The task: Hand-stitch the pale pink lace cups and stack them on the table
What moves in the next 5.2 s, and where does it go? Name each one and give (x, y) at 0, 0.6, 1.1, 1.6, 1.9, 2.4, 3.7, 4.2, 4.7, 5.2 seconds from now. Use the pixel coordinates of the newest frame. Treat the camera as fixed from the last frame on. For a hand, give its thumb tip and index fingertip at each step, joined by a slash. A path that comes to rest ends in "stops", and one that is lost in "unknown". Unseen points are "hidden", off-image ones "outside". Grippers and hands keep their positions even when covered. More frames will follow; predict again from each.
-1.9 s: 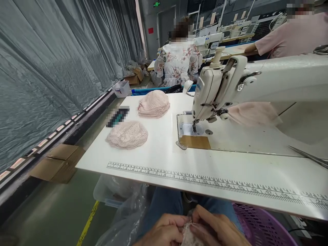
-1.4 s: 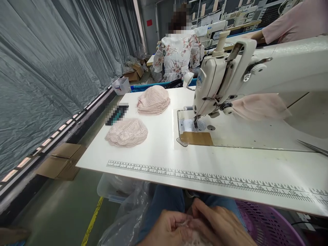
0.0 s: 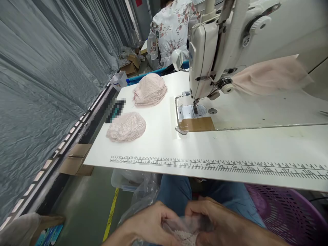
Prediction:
pale pink lace cup: (186, 232) (191, 235) (193, 240) (190, 239) (192, 237) (188, 236) (193, 240) (190, 241) (192, 241) (193, 239)
left hand: outside/(187, 239) outside/(182, 241) outside outside/(186, 243) outside/(188, 241) outside/(188, 242) outside/(191, 245) outside outside outside
right hand: outside/(191, 229) outside/(201, 244) outside outside outside outside outside outside outside unknown

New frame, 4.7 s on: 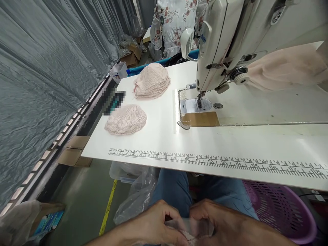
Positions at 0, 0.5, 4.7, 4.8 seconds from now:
left hand: outside/(188, 242) outside/(187, 241) (192, 232)/(190, 229) (193, 227)/(189, 233)

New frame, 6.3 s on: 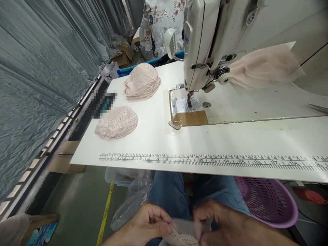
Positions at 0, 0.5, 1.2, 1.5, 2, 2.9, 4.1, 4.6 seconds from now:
pale pink lace cup: (182, 234) (182, 233) (178, 228) (177, 227) (178, 229) (179, 231) (173, 230) (175, 232)
left hand: (174, 230)/(176, 232) (168, 226)/(170, 224) (154, 212)/(154, 210) (153, 212)/(155, 211) (152, 218)/(153, 220) (155, 218)/(157, 222) (159, 224)/(160, 226) (159, 227)/(161, 225)
right hand: outside (201, 239)/(199, 244) (197, 221)/(197, 235) (202, 240)/(200, 238) (204, 240)/(200, 238) outside/(197, 239) (191, 239)/(193, 233) (185, 230)/(194, 240)

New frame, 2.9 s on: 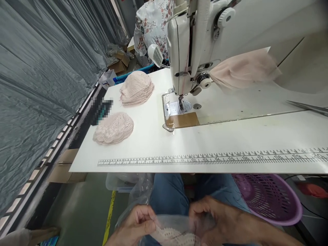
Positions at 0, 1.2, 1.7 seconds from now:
left hand: (153, 221)/(156, 225) (157, 226)/(159, 228) (157, 229)/(160, 228)
right hand: outside/(195, 238) (188, 238)/(190, 233) (181, 229)/(191, 239)

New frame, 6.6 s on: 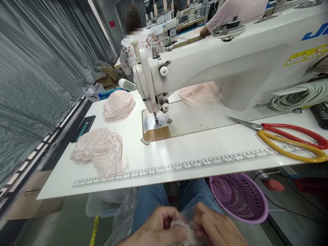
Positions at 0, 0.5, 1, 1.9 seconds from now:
pale pink lace cup: (184, 231) (187, 230) (180, 242) (176, 238)
left hand: (189, 234)/(182, 233) (187, 235)/(184, 235) (177, 222)/(168, 243) outside/(169, 243)
right hand: (201, 223)/(202, 239) (250, 221)/(236, 210) outside outside

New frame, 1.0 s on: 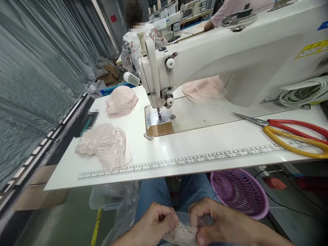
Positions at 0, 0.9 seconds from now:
left hand: (180, 213)/(171, 233) (184, 236)/(172, 234)

